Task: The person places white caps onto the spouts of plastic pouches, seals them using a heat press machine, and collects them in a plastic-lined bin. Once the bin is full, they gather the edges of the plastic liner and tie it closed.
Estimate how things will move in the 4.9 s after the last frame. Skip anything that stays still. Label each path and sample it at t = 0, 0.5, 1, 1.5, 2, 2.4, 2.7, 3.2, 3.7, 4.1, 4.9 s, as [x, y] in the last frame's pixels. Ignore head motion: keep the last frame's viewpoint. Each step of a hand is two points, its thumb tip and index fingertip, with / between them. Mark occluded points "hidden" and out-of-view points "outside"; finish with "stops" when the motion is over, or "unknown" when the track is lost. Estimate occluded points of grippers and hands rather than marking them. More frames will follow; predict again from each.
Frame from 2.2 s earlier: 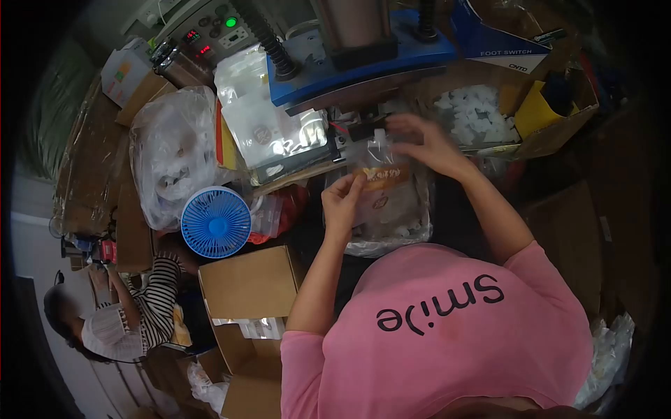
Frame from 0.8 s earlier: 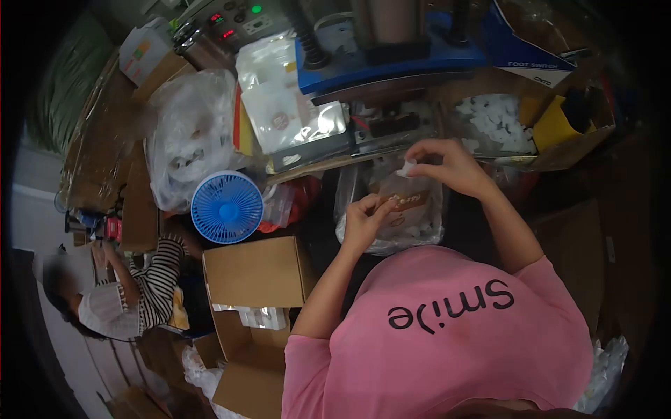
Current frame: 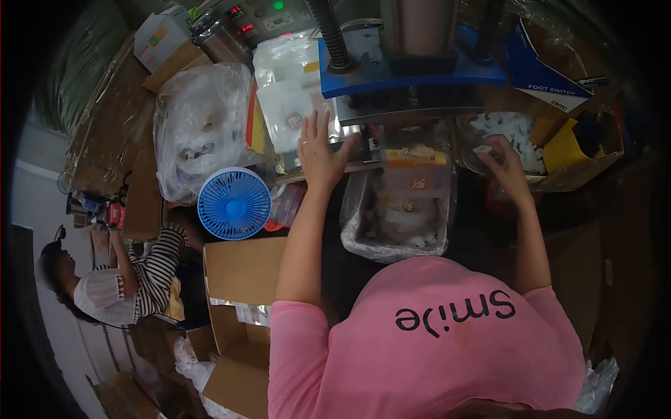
clear printed pouch: [298, 113] [372, 175] [416, 187] [404, 179] [400, 188] hidden hidden hidden hidden hidden hidden
clear printed pouch: hidden [301, 113] [301, 113] [301, 113] [328, 171] [408, 209] [414, 197] [407, 181] [405, 181] hidden hidden
clear printed pouch: hidden hidden hidden hidden [303, 111] [303, 111] [303, 111] [303, 111] [310, 146] [418, 205] [416, 183]
white spout cap: [415, 150] [412, 131] hidden hidden hidden hidden hidden hidden hidden hidden hidden
white spout cap: [482, 151] [452, 149] [413, 137] hidden hidden hidden hidden hidden hidden hidden hidden
white spout cap: hidden hidden hidden hidden hidden [424, 194] [418, 153] hidden hidden hidden hidden
white spout cap: hidden hidden hidden hidden hidden hidden hidden hidden hidden [445, 178] [413, 130]
left hand: [355, 136]/[343, 123] [370, 193]/[367, 189] [405, 169]/[406, 176] [381, 139]/[374, 139] [339, 179]/[338, 174] [403, 216]/[402, 210] [402, 187]/[404, 190] [384, 146]/[390, 151] [325, 172]/[323, 165] [401, 209]/[401, 205] [404, 168]/[405, 178]
right hand: [482, 158]/[481, 145] [459, 154]/[458, 144] [454, 153]/[453, 132] [482, 145]/[482, 133] [498, 135]/[495, 125] [432, 194]/[427, 186] [448, 169]/[447, 145] [484, 156]/[483, 151] [498, 150]/[492, 139] [449, 176]/[449, 165] [467, 147]/[469, 129]

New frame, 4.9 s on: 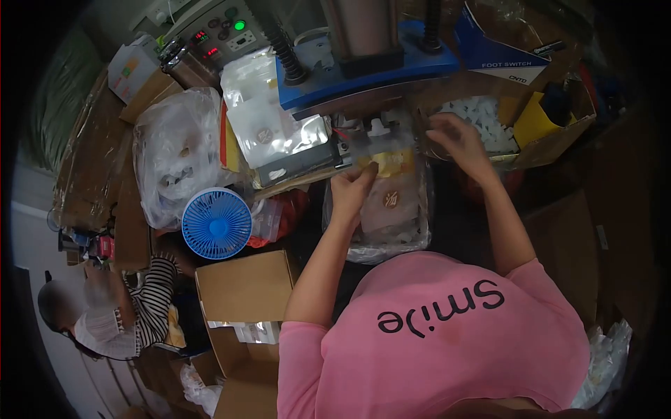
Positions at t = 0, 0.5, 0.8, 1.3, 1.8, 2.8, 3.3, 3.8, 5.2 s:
clear printed pouch: [270, 128] [270, 128] [288, 152] [384, 189] [391, 174] [388, 176] hidden hidden hidden
clear printed pouch: hidden hidden hidden [277, 124] [277, 124] [345, 171] [388, 186] [386, 172] hidden
clear printed pouch: hidden hidden hidden hidden hidden [272, 124] [272, 124] [272, 124] [390, 170]
white spout cap: hidden hidden [442, 120] [410, 162] [377, 124] [377, 127] hidden hidden hidden
white spout cap: hidden hidden hidden hidden hidden [430, 138] [385, 143] hidden hidden
left hand: [374, 166]/[377, 176] [328, 138]/[322, 135] [315, 183]/[299, 160] [370, 205]/[368, 206] [375, 160]/[378, 170] [336, 195]/[334, 192] [377, 185]/[378, 191] [360, 152]/[359, 155] [369, 154]/[372, 161]
right hand: [432, 136]/[432, 119] [442, 130]/[439, 117] [445, 127]/[444, 117] [414, 161]/[411, 151] [448, 130]/[451, 115] [433, 137]/[431, 130] [395, 149]/[394, 137] [439, 123]/[437, 111] [479, 129]/[483, 118]

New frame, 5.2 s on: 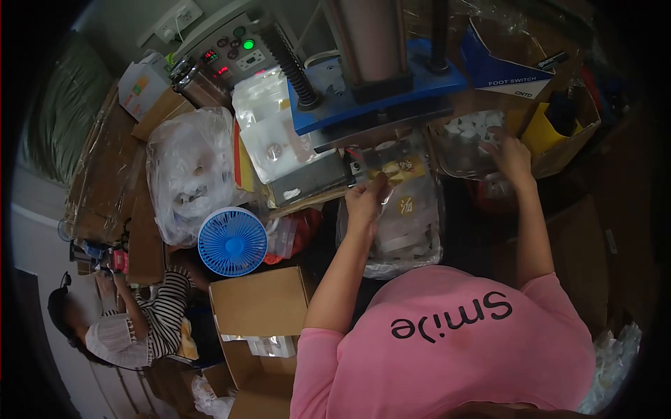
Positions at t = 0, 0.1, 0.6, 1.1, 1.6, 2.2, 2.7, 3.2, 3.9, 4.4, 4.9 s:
clear printed pouch: [281, 145] [281, 145] [297, 168] [401, 231] [406, 221] [399, 190] [399, 190] hidden hidden hidden hidden
clear printed pouch: hidden hidden hidden [282, 145] [282, 145] [282, 145] [307, 180] [398, 223] [401, 190] [401, 190] hidden
clear printed pouch: hidden hidden hidden hidden hidden hidden hidden [284, 146] [279, 145] [346, 193] [397, 205]
white spout cap: hidden hidden [464, 152] [405, 204] [412, 189] hidden hidden hidden hidden hidden hidden
white spout cap: hidden hidden hidden hidden hidden hidden [445, 145] [401, 186] [394, 165] [388, 150] hidden
white spout cap: hidden hidden hidden hidden hidden hidden hidden hidden hidden [431, 158] [393, 162]
left hand: [381, 173]/[384, 181] [378, 173]/[383, 180] [311, 204]/[305, 191] [389, 230]/[389, 226] [392, 214]/[394, 212] [366, 170]/[367, 171] [306, 202]/[308, 195] [387, 218]/[387, 220] [323, 157]/[304, 140] [343, 210]/[346, 205] [386, 199]/[388, 201]
right hand: [487, 144]/[491, 132] [479, 148]/[481, 139] [454, 155]/[452, 149] [412, 208]/[407, 198] [417, 196]/[414, 184] [452, 153]/[447, 142] [448, 152]/[446, 142] [408, 192]/[401, 177] [454, 147]/[454, 134] [435, 162]/[433, 149] [416, 177]/[413, 157]

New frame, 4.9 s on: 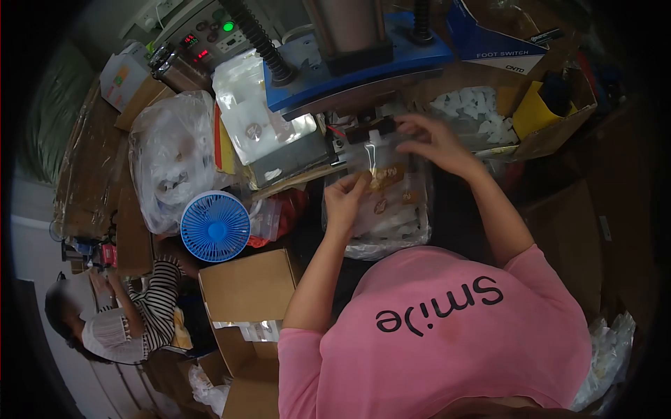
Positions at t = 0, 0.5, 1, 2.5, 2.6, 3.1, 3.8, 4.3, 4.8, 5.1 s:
clear printed pouch: [380, 182] [379, 165] [379, 165] hidden hidden hidden hidden hidden hidden hidden
clear printed pouch: [260, 124] [260, 124] [309, 161] [384, 170] [384, 170] hidden hidden hidden hidden hidden
clear printed pouch: hidden hidden [260, 124] [296, 161] [323, 172] [383, 186] [385, 167] hidden hidden hidden
clear printed pouch: hidden hidden hidden hidden [260, 126] [260, 126] [279, 143] [373, 203] [387, 168] [380, 168]
white spout cap: hidden hidden hidden [430, 121] [411, 133] [369, 135] hidden hidden hidden hidden
white spout cap: hidden hidden hidden hidden hidden hidden hidden [387, 183] [370, 119] hidden
left hand: [369, 177]/[372, 178] [343, 145]/[339, 141] [306, 184]/[304, 179] [290, 184]/[291, 182] [322, 192]/[320, 191] [366, 173]/[368, 178] [313, 179]/[292, 153] [368, 212]/[367, 210] [367, 149]/[371, 160] [333, 140]/[329, 136]
right hand: [400, 153]/[397, 133] [443, 120]/[443, 112] [426, 128]/[428, 117] [435, 124]/[434, 115] [418, 135]/[418, 125] [410, 127]/[411, 113] [434, 120]/[434, 118] [395, 190]/[389, 178] [473, 110]/[479, 99] [451, 122]/[453, 110]

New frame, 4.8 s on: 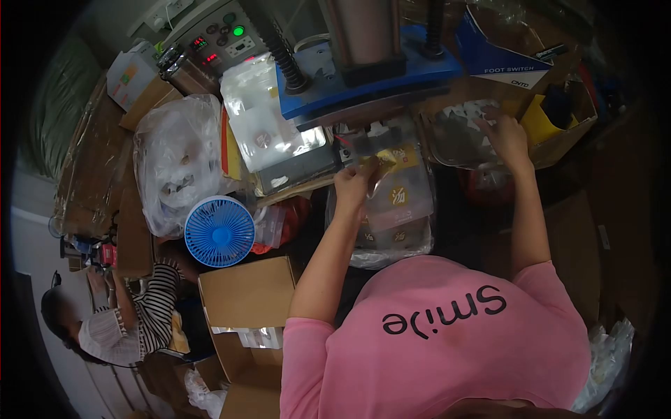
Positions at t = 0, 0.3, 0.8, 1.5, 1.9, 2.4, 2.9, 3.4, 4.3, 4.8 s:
clear printed pouch: [268, 132] [268, 132] [284, 151] [389, 205] [388, 197] [392, 177] [388, 175] hidden hidden hidden
clear printed pouch: hidden hidden hidden [270, 133] [270, 133] [270, 133] [287, 156] [287, 157] [382, 211] [392, 182]
white spout cap: hidden hidden hidden [405, 166] [389, 149] hidden hidden hidden hidden hidden
white spout cap: hidden hidden hidden hidden hidden hidden [432, 201] [421, 198] [398, 191] [375, 131]
left hand: [374, 159]/[378, 170] [341, 149]/[337, 146] [288, 182]/[287, 174] [376, 212]/[373, 212] [380, 191]/[381, 197] [366, 156]/[373, 160] [306, 191]/[290, 167] [307, 187]/[286, 163] [375, 220]/[373, 220] [372, 167]/[375, 175]
right hand: [478, 123]/[484, 112] [456, 135]/[458, 122] [447, 135]/[440, 124] [411, 170]/[408, 158] [411, 156]/[406, 137] [451, 155]/[451, 147] [437, 209]/[432, 199] [380, 241]/[383, 230] [402, 191]/[398, 180] [441, 134]/[441, 116]

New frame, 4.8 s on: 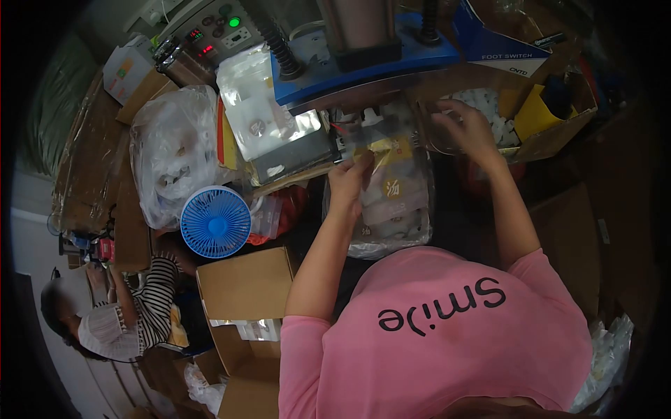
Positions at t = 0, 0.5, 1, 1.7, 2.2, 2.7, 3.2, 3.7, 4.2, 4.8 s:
clear printed pouch: [264, 120] [269, 126] [342, 166] [391, 166] [385, 163] hidden hidden hidden hidden hidden
clear printed pouch: hidden hidden [272, 127] [272, 127] [280, 135] [356, 181] [389, 173] [383, 167] [383, 167] hidden
clear printed pouch: hidden hidden hidden hidden hidden [263, 119] [263, 119] [263, 119] [274, 135] [357, 163]
white spout cap: hidden [441, 115] [424, 126] [372, 116] hidden hidden hidden hidden hidden hidden
white spout cap: hidden hidden hidden hidden [443, 128] [400, 163] [373, 122] [376, 125] [378, 129] hidden
white spout cap: hidden hidden hidden hidden hidden hidden hidden hidden [462, 107] [441, 123]
left hand: [369, 155]/[372, 163] [308, 146]/[281, 127] [341, 186]/[338, 186] [372, 150]/[375, 160] [309, 162]/[296, 148] [357, 195]/[354, 194] [373, 158]/[374, 165] [292, 115]/[282, 110] [285, 133]/[259, 114] [338, 176]/[341, 172]
right hand: [438, 121]/[438, 104] [449, 122]/[443, 108] [426, 131]/[422, 122] [466, 115]/[469, 102] [443, 130]/[441, 122] [404, 168]/[406, 153] [430, 123]/[433, 105] [451, 118]/[452, 102] [462, 111]/[466, 100] [444, 128]/[443, 118]

